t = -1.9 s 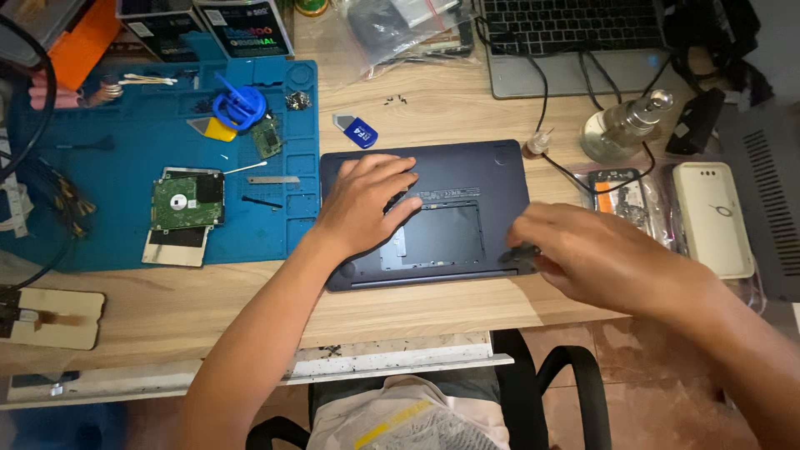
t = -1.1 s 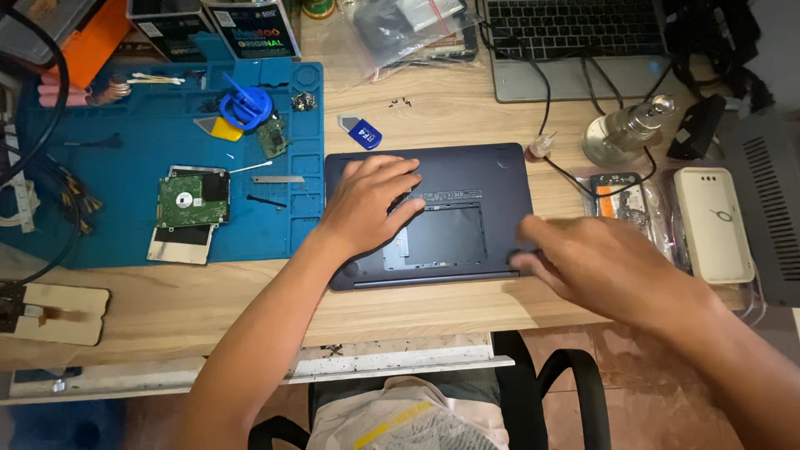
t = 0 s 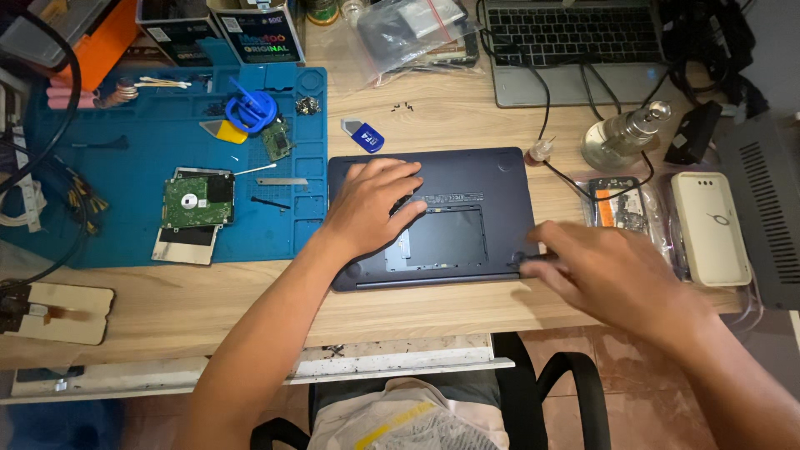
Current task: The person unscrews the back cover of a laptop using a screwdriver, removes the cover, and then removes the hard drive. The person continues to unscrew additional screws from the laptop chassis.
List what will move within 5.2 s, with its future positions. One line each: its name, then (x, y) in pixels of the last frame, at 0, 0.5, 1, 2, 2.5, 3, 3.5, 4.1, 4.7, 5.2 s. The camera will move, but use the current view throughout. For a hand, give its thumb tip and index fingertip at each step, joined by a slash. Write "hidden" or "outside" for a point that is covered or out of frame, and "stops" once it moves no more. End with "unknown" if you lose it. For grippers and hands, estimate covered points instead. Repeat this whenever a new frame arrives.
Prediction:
slim silver precision screwdriver: (542, 257) (557, 255) (562, 270) (581, 262) (590, 283) (560, 279) (543, 276) stops
tiny black screw: hidden hidden hidden (521, 254) hidden hidden hidden hidden (402, 124) (402, 124)
left hand: (423, 206)/(422, 184) (436, 217)/(438, 192) (496, 283)/(503, 251) (501, 250)/(500, 243) (465, 212)/(467, 210) (452, 205)/(453, 204) (387, 149)/(392, 143) (388, 116)/(391, 106) (399, 183)/(399, 165) (399, 186)/(397, 170)
right hand: (532, 273)/(534, 247) (550, 267)/(551, 254) (550, 274)/(557, 266) (576, 273)/(582, 262) (589, 286)/(594, 284) (566, 284)/(580, 292) (557, 282)/(567, 283) (551, 284)/(567, 273) (553, 275)/(560, 262) (555, 275)/(578, 277)

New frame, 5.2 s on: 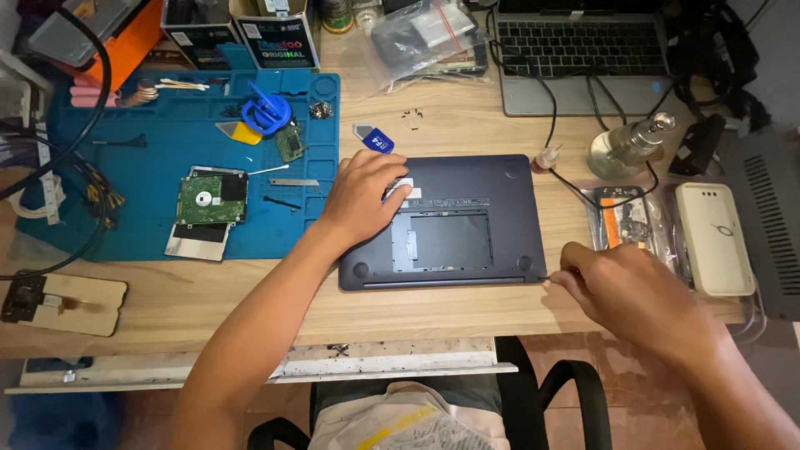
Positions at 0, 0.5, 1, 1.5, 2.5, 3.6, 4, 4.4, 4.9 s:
slim silver precision screwdriver: (554, 279) (556, 280) (555, 277) (569, 275) (577, 277) (587, 277) (619, 271) (619, 267) (599, 277)
left hand: (408, 189)/(407, 173) (407, 188)/(406, 174) (406, 189)/(407, 173) (405, 189)/(406, 174) (406, 189)/(407, 173) (407, 188)/(408, 174) (515, 281)/(523, 245) (498, 223)/(503, 227) (392, 119)/(402, 123)
right hand: (560, 279)/(583, 282) (559, 281)/(575, 278) (562, 279)/(572, 269) (566, 287)/(568, 270) (568, 287)/(572, 270) (576, 285)/(584, 266) (623, 275)/(632, 267) (621, 267)/(632, 264) (594, 277)/(600, 273)

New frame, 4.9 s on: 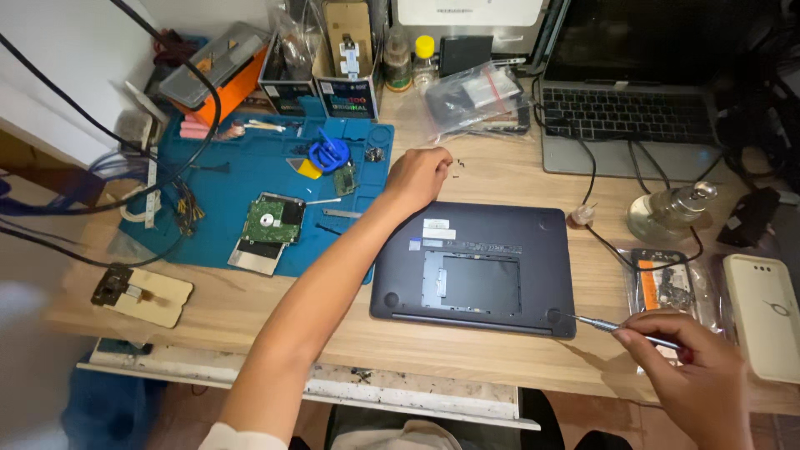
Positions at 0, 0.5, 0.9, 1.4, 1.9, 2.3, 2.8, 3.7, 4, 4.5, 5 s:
slim silver precision screwdriver: (629, 334) (451, 321) (411, 306) (382, 299) (383, 299) (376, 298) (386, 306) (391, 309) (401, 310) (397, 311) (414, 298)
left hand: (438, 165)/(447, 169) (418, 236)/(421, 222) (408, 248)/(404, 233) (402, 245)/(402, 234) (401, 245)/(401, 235) (404, 248)/(404, 235) (405, 248)/(403, 234) (404, 248)/(403, 233) (406, 247)/(404, 234) (404, 248)/(404, 233) (389, 248)/(402, 247)
right hand: (623, 332)/(630, 329) (443, 327)/(445, 318) (411, 308)/(414, 305) (395, 299)/(400, 309) (389, 301)/(398, 298) (402, 304)/(378, 296) (416, 317)/(398, 312) (406, 321)/(403, 313) (403, 327)/(405, 302) (401, 313)/(414, 308) (409, 307)/(409, 299)

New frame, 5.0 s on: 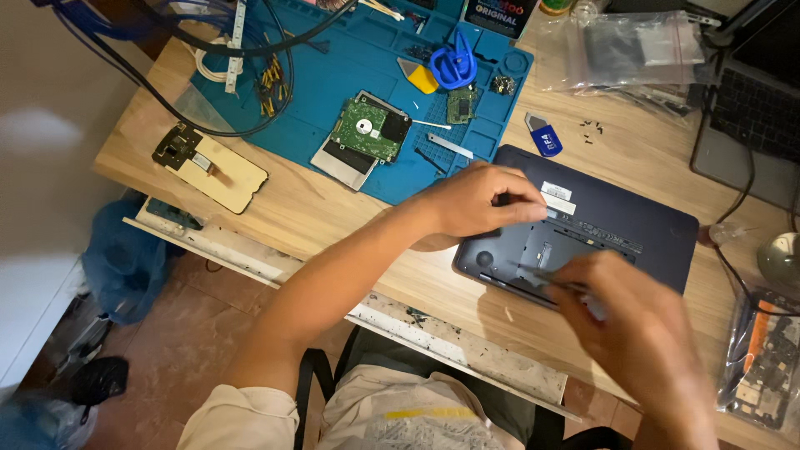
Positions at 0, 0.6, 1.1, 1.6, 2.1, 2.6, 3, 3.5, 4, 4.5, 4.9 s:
slim silver precision screwdriver: (562, 283) (539, 283) (515, 267) (526, 267) (538, 281) (581, 278) (564, 295) (499, 280) (466, 263) stops
left hand: (541, 214)/(545, 214) (488, 244)/(496, 259) (492, 243)/(501, 256) (494, 242)/(501, 255) (495, 241)/(501, 254) (492, 282)/(487, 273) (498, 273)/(484, 267) (496, 218)/(506, 191) stops
right hand: (550, 289)/(558, 282) (541, 290)/(542, 288) (516, 294)/(533, 266) (519, 279)/(548, 276) (540, 294)/(534, 274) (575, 285)/(581, 283) (552, 300)/(561, 292) (505, 286)/(509, 284) (516, 274)/(501, 283) (484, 271)/(482, 278) (486, 268)/(485, 271)

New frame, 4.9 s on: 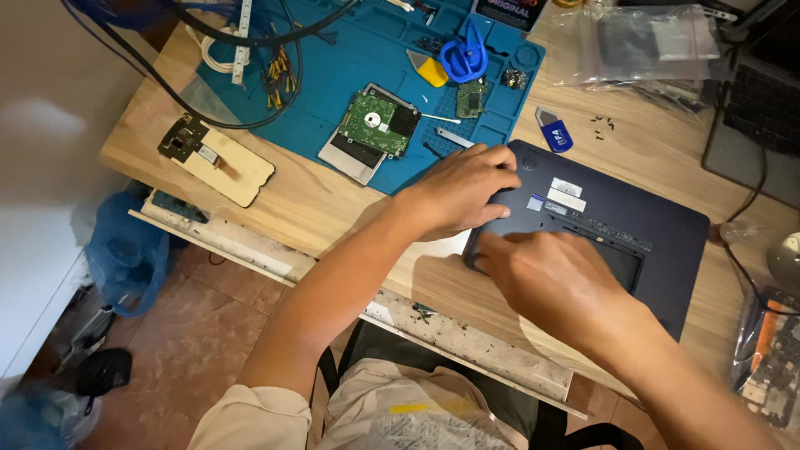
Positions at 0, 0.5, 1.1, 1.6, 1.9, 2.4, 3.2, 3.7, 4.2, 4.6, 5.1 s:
slim silver precision screwdriver: (478, 260) (477, 259) (483, 259) (485, 256) (484, 261) (484, 258) (486, 260) (492, 265) (563, 261) (614, 253) (656, 304)
left hand: (505, 211)/(515, 190) (504, 213)/(515, 190) (505, 211)/(516, 190) (507, 215)/(515, 188) (505, 211)/(514, 191) (505, 212)/(514, 190) (508, 215)/(516, 188) (508, 214)/(516, 187) (528, 193)/(542, 186) (540, 235)/(550, 227) (587, 122)/(601, 129)
right hand: (497, 266)/(496, 269) (488, 266)/(499, 266) (491, 278)/(497, 249) (488, 265)/(503, 235) (498, 273)/(506, 264) (502, 271)/(503, 266) (517, 277)/(479, 254) (512, 277)/(488, 253) (551, 271)/(557, 264) (603, 253)/(614, 254) (652, 305)/(662, 304)

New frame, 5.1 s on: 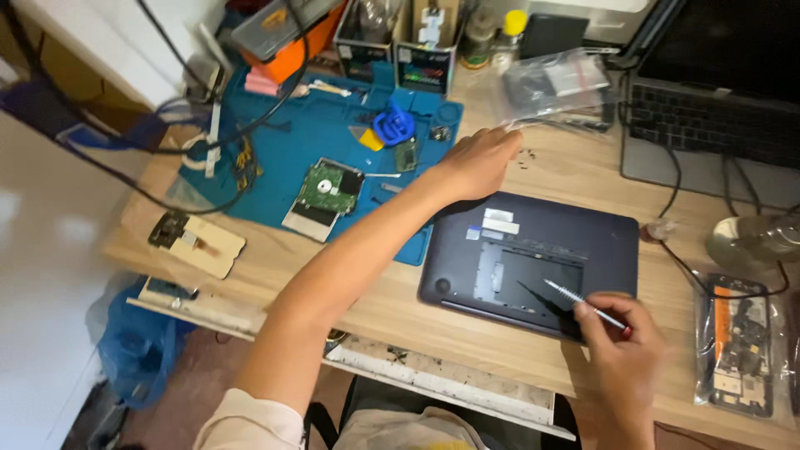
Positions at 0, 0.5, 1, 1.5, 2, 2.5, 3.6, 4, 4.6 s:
slim silver precision screwdriver: (585, 305) (594, 311) (492, 306) (480, 303) (479, 303) (422, 279) (479, 289) (513, 293) (587, 304)
left hand: (493, 159)/(506, 163) (500, 155)/(510, 153) (435, 307)/(447, 288) (435, 305)/(442, 287) (433, 305)/(440, 287) (435, 306)/(440, 290) (441, 305)/(444, 288) (455, 300)/(452, 299) (426, 311)/(452, 297)
right hand: (582, 306)/(590, 304) (588, 310)/(596, 303) (486, 305)/(490, 307) (479, 305)/(484, 309) (480, 306)/(485, 306) (468, 307)/(444, 290) (492, 296)/(485, 293) (507, 303)/(509, 296) (579, 309)/(586, 309)

